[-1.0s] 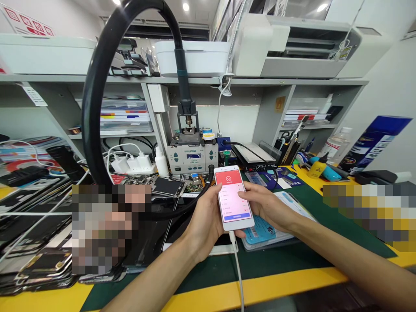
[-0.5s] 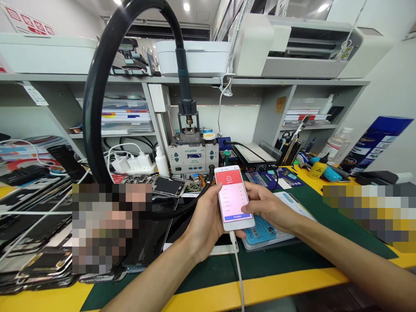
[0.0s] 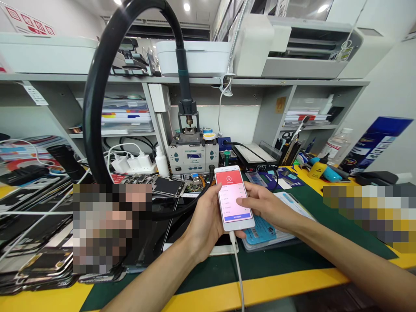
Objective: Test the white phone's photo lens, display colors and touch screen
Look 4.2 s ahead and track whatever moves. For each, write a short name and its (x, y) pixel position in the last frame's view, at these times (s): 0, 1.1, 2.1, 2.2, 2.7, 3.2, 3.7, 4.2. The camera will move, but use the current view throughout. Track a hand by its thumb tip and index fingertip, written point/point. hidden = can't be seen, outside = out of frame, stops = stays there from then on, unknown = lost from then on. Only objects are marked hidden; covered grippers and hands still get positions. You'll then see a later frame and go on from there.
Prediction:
right hand: (235, 200)/(227, 189) (241, 211)/(227, 188) (241, 202)/(228, 188) stops

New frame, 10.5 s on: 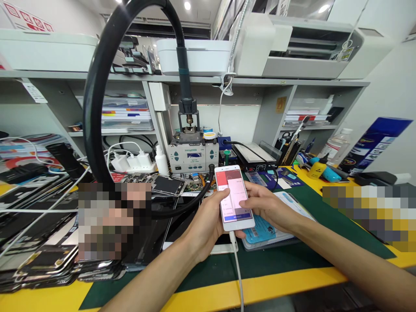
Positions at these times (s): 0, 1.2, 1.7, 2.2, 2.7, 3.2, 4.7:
right hand: (239, 203)/(225, 184) (241, 204)/(228, 188) stops

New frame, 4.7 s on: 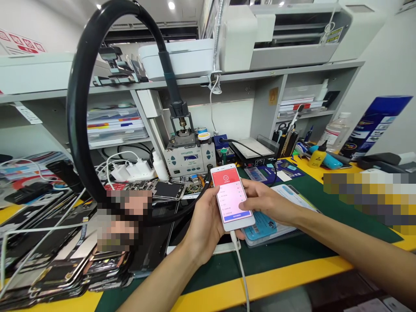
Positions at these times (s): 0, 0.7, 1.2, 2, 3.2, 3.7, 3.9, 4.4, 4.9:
white smartphone: (232, 197) (232, 197) (232, 197) (244, 204) (239, 203) (236, 200) (236, 200) (228, 192) (231, 196)
left hand: (222, 186)/(237, 184) (221, 185)/(236, 181) (224, 186)/(236, 181) (222, 183)/(255, 194) (226, 186)/(247, 192) (240, 210)/(243, 195) (233, 201)/(243, 192) (218, 184)/(234, 180) (219, 181)/(236, 180)
right hand: (239, 209)/(226, 189) (241, 200)/(225, 186) (239, 205)/(225, 187) (253, 170)/(244, 154) (250, 183)/(236, 170) (253, 172)/(243, 165) (246, 175)/(234, 172) (244, 191)/(223, 180) (237, 203)/(223, 187)

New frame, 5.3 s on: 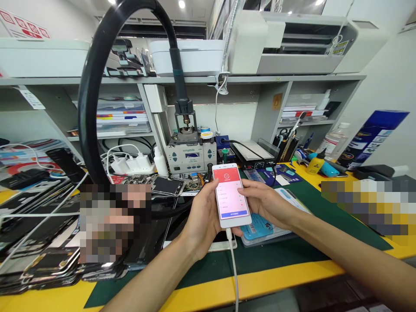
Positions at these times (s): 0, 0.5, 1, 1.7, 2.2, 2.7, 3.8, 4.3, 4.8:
white smartphone: (231, 195) (232, 196) (232, 196) (229, 194) (218, 188) (225, 189) (210, 180) (217, 184) (218, 186)
left hand: (222, 181)/(237, 179) (222, 181)/(237, 180) (222, 181)/(238, 182) (217, 178)/(237, 181) (205, 174)/(224, 177) (212, 175)/(233, 179) (193, 163)/(219, 172) (201, 168)/(225, 176) (212, 176)/(225, 177)
right hand: (236, 188)/(225, 184) (238, 186)/(225, 183) (241, 207)/(225, 186) (238, 191)/(225, 183) outside unknown

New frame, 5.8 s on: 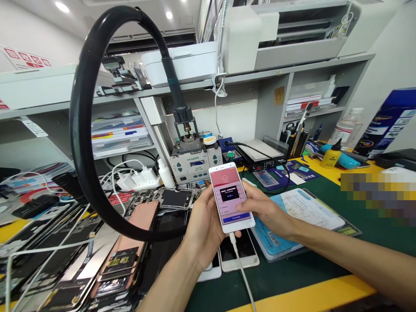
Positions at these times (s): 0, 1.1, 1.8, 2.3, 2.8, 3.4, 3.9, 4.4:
right hand: (237, 207)/(224, 189) (236, 208)/(223, 189) (236, 210)/(223, 189) (236, 210)/(223, 188) (236, 210)/(223, 187) (243, 207)/(223, 186) (234, 204)/(222, 190) (236, 187)/(221, 185)

